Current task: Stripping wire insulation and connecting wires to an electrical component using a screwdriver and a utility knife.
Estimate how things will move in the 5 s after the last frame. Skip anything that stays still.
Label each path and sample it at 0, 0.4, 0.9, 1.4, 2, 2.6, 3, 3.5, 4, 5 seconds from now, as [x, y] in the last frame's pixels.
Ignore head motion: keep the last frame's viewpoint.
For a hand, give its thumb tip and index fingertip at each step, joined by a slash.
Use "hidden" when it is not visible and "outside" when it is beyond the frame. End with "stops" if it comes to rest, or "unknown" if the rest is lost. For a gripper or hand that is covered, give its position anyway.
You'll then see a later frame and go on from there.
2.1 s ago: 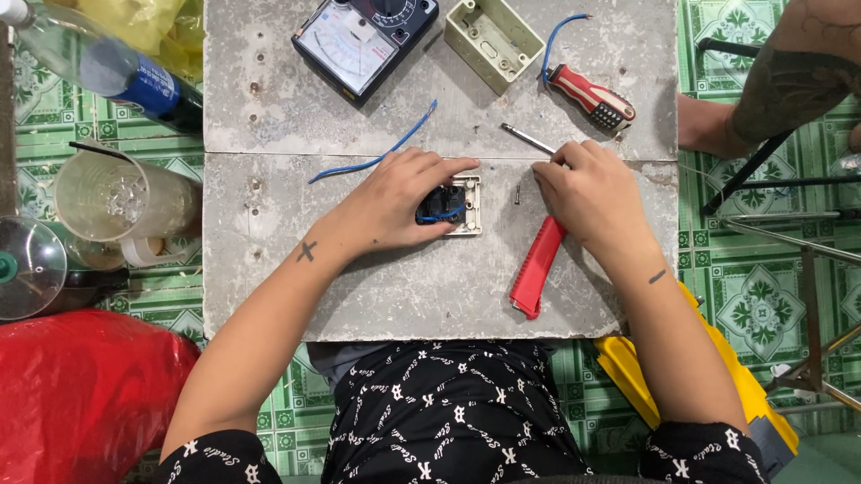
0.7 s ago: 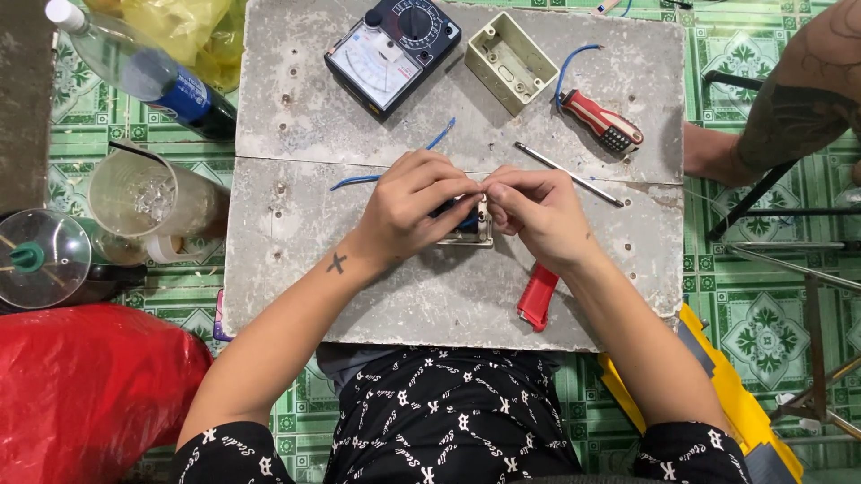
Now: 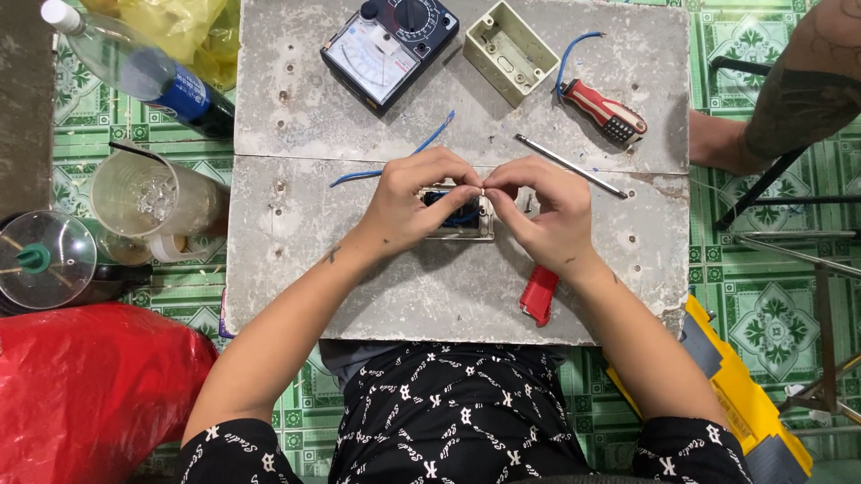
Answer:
left hand: [474, 182]/[479, 185] [474, 195]/[477, 195] [477, 197]/[481, 180] [459, 234]/[491, 160] [461, 233]/[491, 160] [460, 231]/[489, 165] [461, 230]/[490, 164] [457, 234]/[487, 169] [454, 233]/[489, 170] [453, 223]/[482, 153]
right hand: [485, 186]/[485, 182] [489, 188]/[486, 191] [494, 193]/[501, 195] [495, 224]/[498, 215] [492, 229]/[493, 222] [497, 229]/[490, 223] [494, 235]/[486, 228] [498, 232]/[491, 229] [556, 161]/[550, 151] [498, 166]/[502, 163]

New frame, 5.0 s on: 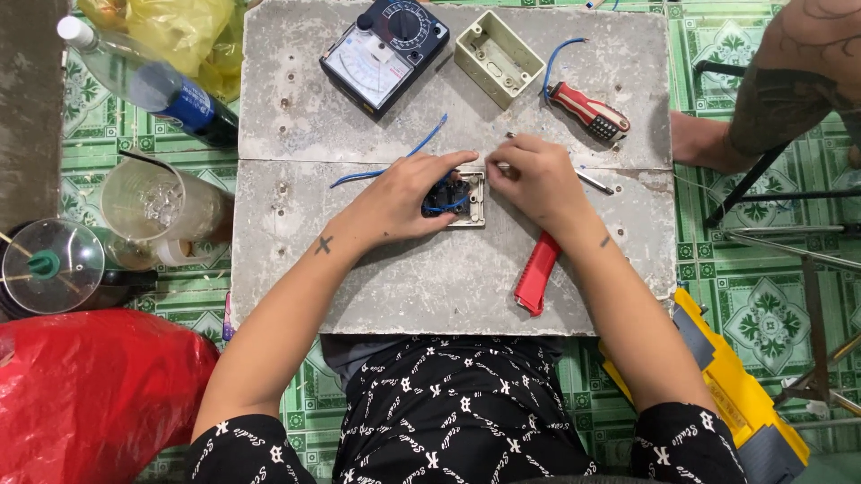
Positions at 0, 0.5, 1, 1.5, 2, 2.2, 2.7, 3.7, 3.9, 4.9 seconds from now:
metal screwdriver shaft: [576, 173] [576, 173] [576, 173] [576, 173] [576, 173] [576, 173] [576, 173] [576, 173] [552, 156] [555, 143]
right hand: [489, 163]/[492, 160] [481, 211]/[482, 211] [478, 211]/[478, 214] [473, 213]/[479, 211] [474, 213]/[480, 209] [474, 214]/[480, 209] [474, 217]/[479, 213] [513, 180]/[504, 172] [552, 169]/[549, 152] [547, 151]/[549, 130]

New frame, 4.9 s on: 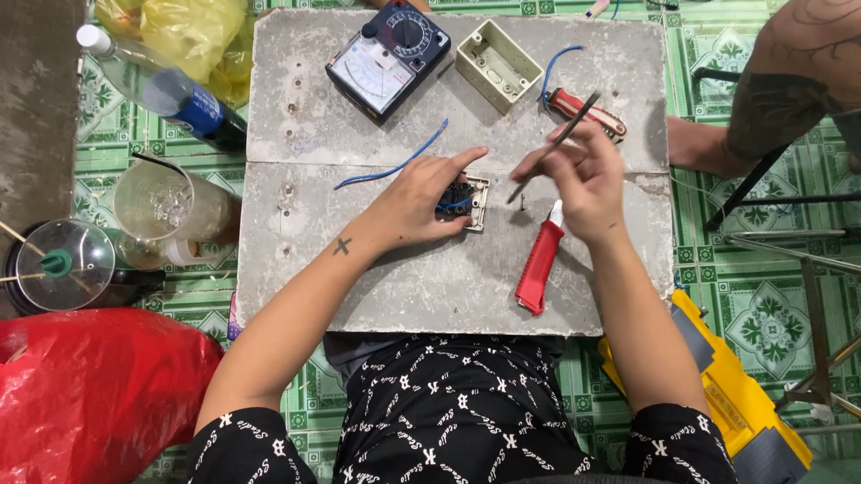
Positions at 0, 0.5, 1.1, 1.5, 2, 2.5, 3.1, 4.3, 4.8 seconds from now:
metal screwdriver shaft: [554, 147] [496, 187] [506, 193] [504, 202] [514, 193] [516, 206] [530, 240] [519, 217] [527, 214]
left hand: [467, 221]/[482, 147] [467, 224]/[484, 149] [466, 224]/[483, 149] [465, 223]/[483, 149] [463, 224]/[484, 152] [463, 228]/[484, 156] [465, 237]/[488, 169] [460, 224]/[463, 184] [459, 223]/[464, 183]
right hand: [547, 154]/[548, 134] [489, 196]/[494, 183] [476, 205]/[490, 176] [478, 210]/[493, 196] [490, 189]/[493, 187] [498, 186]/[482, 183] [480, 207]/[486, 207] [483, 192]/[472, 190] [481, 197]/[467, 190]

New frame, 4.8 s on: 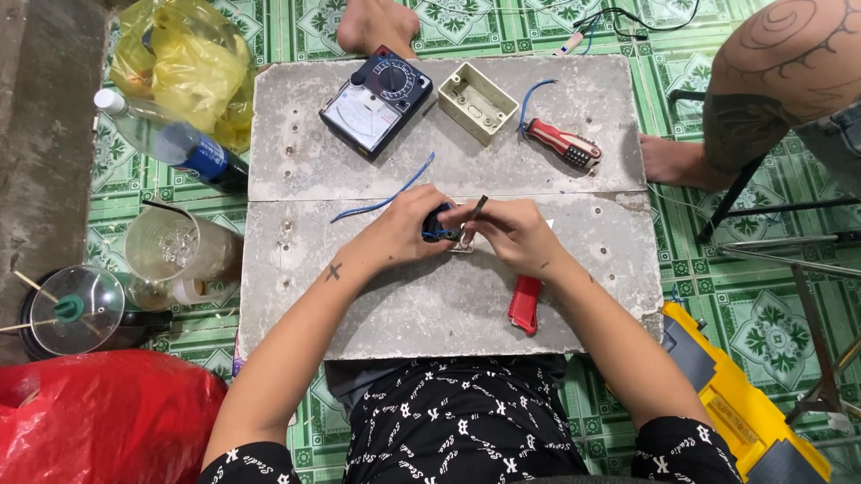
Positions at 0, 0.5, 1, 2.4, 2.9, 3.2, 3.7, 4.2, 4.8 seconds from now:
right hand: [462, 219]/[448, 214] [462, 226]/[459, 223] [466, 219]/[451, 212] [456, 234]/[459, 229] [459, 233]/[460, 230] [464, 222]/[450, 224] stops

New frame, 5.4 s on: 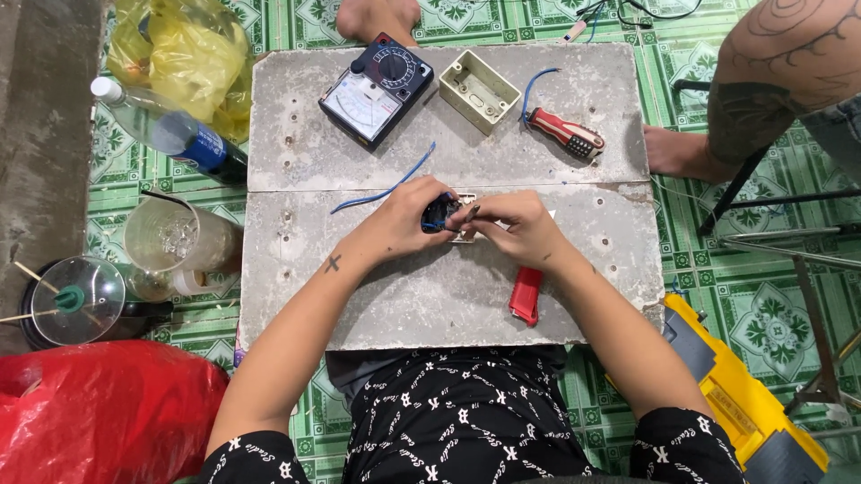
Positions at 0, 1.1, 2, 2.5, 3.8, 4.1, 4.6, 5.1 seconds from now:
metal screwdriver shaft: [470, 216] [471, 214] [467, 223] [469, 216] [469, 223] [510, 168] stops
left hand: [452, 239]/[453, 199] [451, 240]/[453, 198] [450, 239]/[453, 197] [454, 238]/[454, 197] [451, 239]/[455, 198] [452, 238]/[458, 193] [452, 238]/[457, 181] [439, 220]/[440, 210]
right hand: [466, 219]/[459, 217] [466, 217]/[451, 216] [458, 227]/[456, 228] [458, 224]/[452, 223] [458, 232]/[463, 226] [486, 191]/[495, 178] [521, 180]/[516, 169] [469, 218]/[462, 217]

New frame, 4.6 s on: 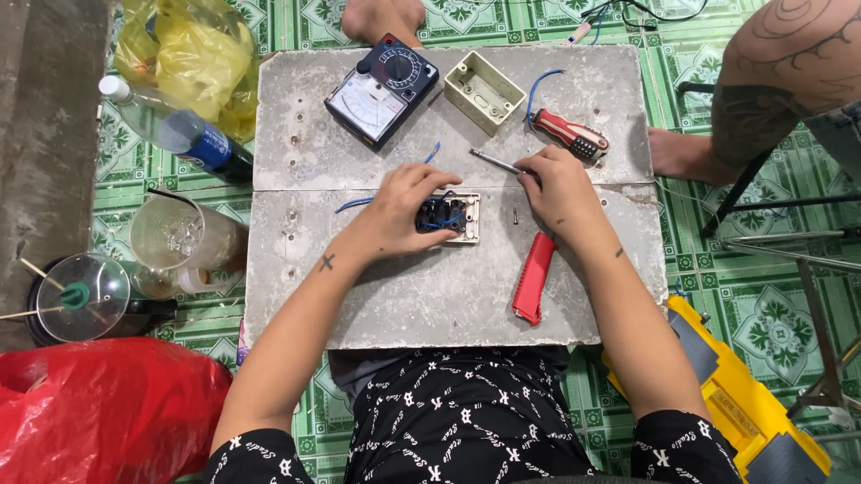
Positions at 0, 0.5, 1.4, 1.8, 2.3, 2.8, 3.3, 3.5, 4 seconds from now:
short blue jumper wire: [440, 223] [440, 223] [440, 223] [438, 198] [444, 198] stops
left hand: [454, 237]/[460, 180] [441, 219]/[443, 209] [444, 217]/[448, 209] [440, 230]/[443, 193] [439, 230]/[456, 199] [444, 213]/[446, 213] [453, 212]/[456, 209] stops
right hand: [523, 179]/[519, 168] [471, 217]/[465, 216] [443, 227]/[447, 211] [461, 206]/[451, 200] [465, 203]/[461, 194] stops

